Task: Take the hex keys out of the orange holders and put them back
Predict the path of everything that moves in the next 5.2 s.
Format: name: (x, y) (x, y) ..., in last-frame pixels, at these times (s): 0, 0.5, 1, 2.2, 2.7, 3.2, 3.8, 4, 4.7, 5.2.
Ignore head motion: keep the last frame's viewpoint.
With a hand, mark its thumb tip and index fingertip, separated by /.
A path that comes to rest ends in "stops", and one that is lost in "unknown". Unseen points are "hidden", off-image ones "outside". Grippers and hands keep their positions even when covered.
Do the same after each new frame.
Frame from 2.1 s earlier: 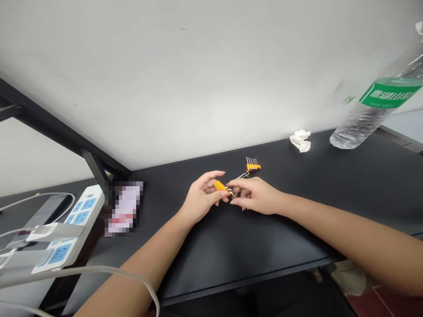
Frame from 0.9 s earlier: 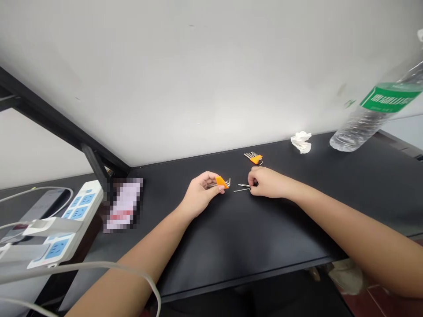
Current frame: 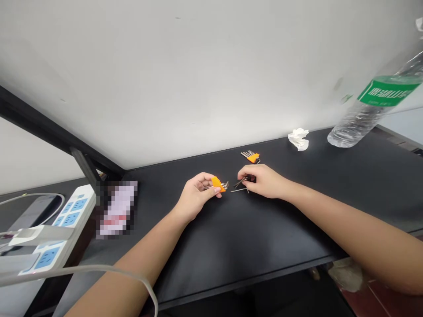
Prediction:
orange hex key holder: (217, 184) (218, 185) (221, 187) (219, 188) (222, 191) (223, 191) (224, 192) (221, 190) (219, 190) (221, 192)
thin silver hex key: (239, 190) (239, 190) (239, 190) (239, 190) (239, 190) (239, 190) (239, 190) (239, 190) (240, 190) (230, 186)
silver hex key: (240, 182) (239, 185) (232, 181) (225, 186) hidden hidden hidden hidden hidden hidden
small silver hex key: hidden hidden hidden (241, 183) (232, 178) (231, 186) (230, 188) (232, 181) (238, 179) (238, 179)
left hand: (223, 188)/(217, 182) (224, 189)/(218, 183) (224, 189)/(221, 184) (225, 192)/(219, 185) (225, 189)/(226, 186) (224, 188)/(226, 188) (226, 189)/(227, 189) (224, 187)/(224, 187) stops
right hand: (246, 182)/(240, 182) (245, 179)/(246, 182) (242, 178)/(245, 182) (250, 183)/(248, 185) (241, 184)/(239, 187) (240, 186)/(232, 191) (239, 190)/(229, 195) (245, 182)/(239, 187) (250, 194)/(250, 197) (241, 187)/(239, 193)

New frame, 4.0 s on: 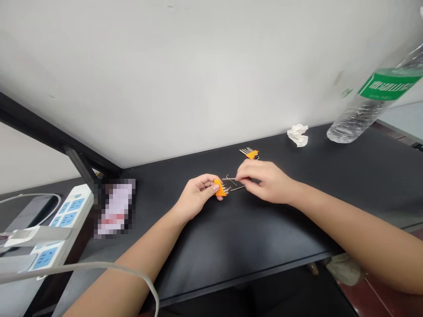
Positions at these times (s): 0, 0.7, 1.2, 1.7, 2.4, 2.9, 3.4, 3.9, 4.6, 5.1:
orange hex key holder: (219, 188) (217, 187) (220, 190) (220, 190) (223, 189) (221, 190) (203, 174) (209, 183) (215, 190) (217, 194)
thin silver hex key: (238, 188) (238, 188) (228, 183) (228, 184) hidden hidden hidden hidden hidden hidden
small silver hex key: (230, 179) (236, 177) (236, 177) (236, 177) (236, 177) (236, 177) (233, 179) (221, 183) (216, 190) (215, 190)
left hand: (223, 185)/(222, 184) (219, 183)/(219, 184) (222, 186)/(222, 185) (223, 187)/(223, 187) (225, 187)/(223, 185) (224, 188)/(222, 185) (209, 174)/(206, 169) (212, 180)/(213, 178) (218, 188)/(219, 186) (222, 191)/(221, 191)
right hand: (244, 179)/(238, 184) (248, 192)/(249, 194) (239, 185)/(238, 190) (244, 185)/(239, 189) (217, 263)/(217, 256) (221, 309)/(224, 296) (243, 177)/(243, 178) (236, 184)/(234, 186) (231, 187)/(231, 192) (222, 186)/(225, 186)

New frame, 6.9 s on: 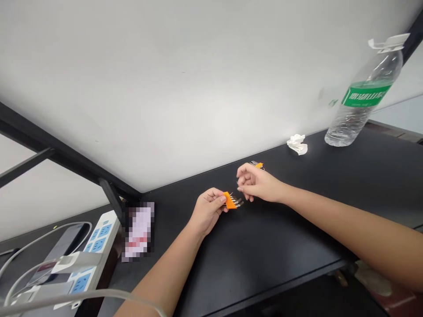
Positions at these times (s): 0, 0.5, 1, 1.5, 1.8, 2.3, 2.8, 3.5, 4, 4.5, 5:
orange hex key holder: (229, 201) (229, 200) (229, 203) (230, 206) (234, 208) (223, 193) (212, 189) stops
orange hex key holder: (259, 166) (259, 166) (259, 166) (259, 166) (259, 166) (259, 166) (254, 171) (236, 196) (230, 198) (226, 194) (225, 199)
tiny silver hex key: (238, 183) (232, 191) (232, 194) (231, 197) hidden hidden hidden hidden hidden hidden hidden
left hand: (227, 196)/(223, 198) (226, 194)/(225, 199) (228, 195)/(226, 199) (229, 198)/(228, 200) (232, 201)/(231, 200) (224, 191)/(220, 190) (208, 189)/(207, 184) (235, 206)/(234, 193) (231, 201)/(228, 197) (227, 197)/(229, 189) (227, 199)/(231, 196)
right hand: (240, 190)/(236, 183) (240, 187)/(235, 192) (240, 190)/(234, 194) (238, 201)/(229, 202) (234, 198)/(235, 197) (241, 186)/(240, 184) (255, 173)/(251, 174) (243, 197)/(236, 196) (236, 205)/(231, 198) (233, 199)/(231, 192) (232, 198)/(236, 199)

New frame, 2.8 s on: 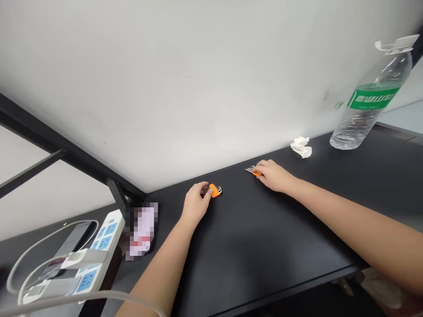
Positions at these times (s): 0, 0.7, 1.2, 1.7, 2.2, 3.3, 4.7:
orange hex key holder: (257, 173) (239, 198) (232, 200) (229, 195) (228, 200) (230, 207) (233, 205)
left hand: (210, 191)/(210, 185) (238, 209)/(236, 195) (233, 203)/(230, 199) (229, 199)/(231, 191) (229, 201)/(234, 198) (233, 208)/(237, 208) (239, 215)/(238, 203)
right hand: (257, 176)/(254, 176) (245, 200)/(239, 198) (238, 207)/(233, 200) (235, 201)/(233, 194) (234, 200)/(238, 201) (236, 210)/(238, 217) (238, 197)/(239, 202)

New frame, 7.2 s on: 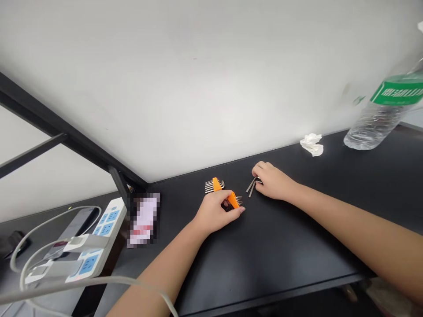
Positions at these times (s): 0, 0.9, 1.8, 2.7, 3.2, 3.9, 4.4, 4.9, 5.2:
silver hex key: hidden (243, 200) (252, 185) (245, 185) stops
silver hex key: hidden hidden hidden (236, 202) (252, 199) (249, 186) stops
thin silver hex key: hidden hidden hidden hidden hidden hidden (239, 203) (250, 189) (251, 188)
right hand: (260, 182)/(257, 180) (245, 201)/(245, 203) (258, 181)/(256, 177) (244, 203)/(245, 210) (257, 189)/(269, 195) (257, 180)/(250, 178) (243, 203)/(244, 210) (255, 189)/(257, 195) (262, 184)/(267, 189)

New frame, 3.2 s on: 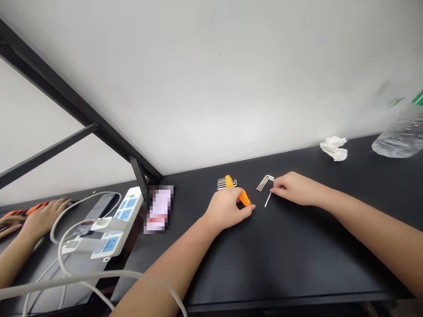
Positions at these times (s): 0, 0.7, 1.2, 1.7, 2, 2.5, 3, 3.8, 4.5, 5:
silver hex key: (268, 198) (264, 185) (268, 184) stops
thin silver hex key: hidden hidden (256, 201) (266, 189) (266, 187) (264, 186) (265, 186) (269, 186) stops
small silver hex key: hidden hidden hidden hidden hidden hidden (255, 199) (259, 197) (266, 190) (268, 188)
right hand: (271, 189)/(283, 196) (271, 180)/(263, 177) (256, 202)/(257, 209) (268, 189)/(271, 195) (276, 184)/(281, 190) (271, 182)/(263, 178) (258, 200)/(258, 205) (273, 197)/(275, 198) (274, 187)/(282, 190) (273, 184)/(267, 179)

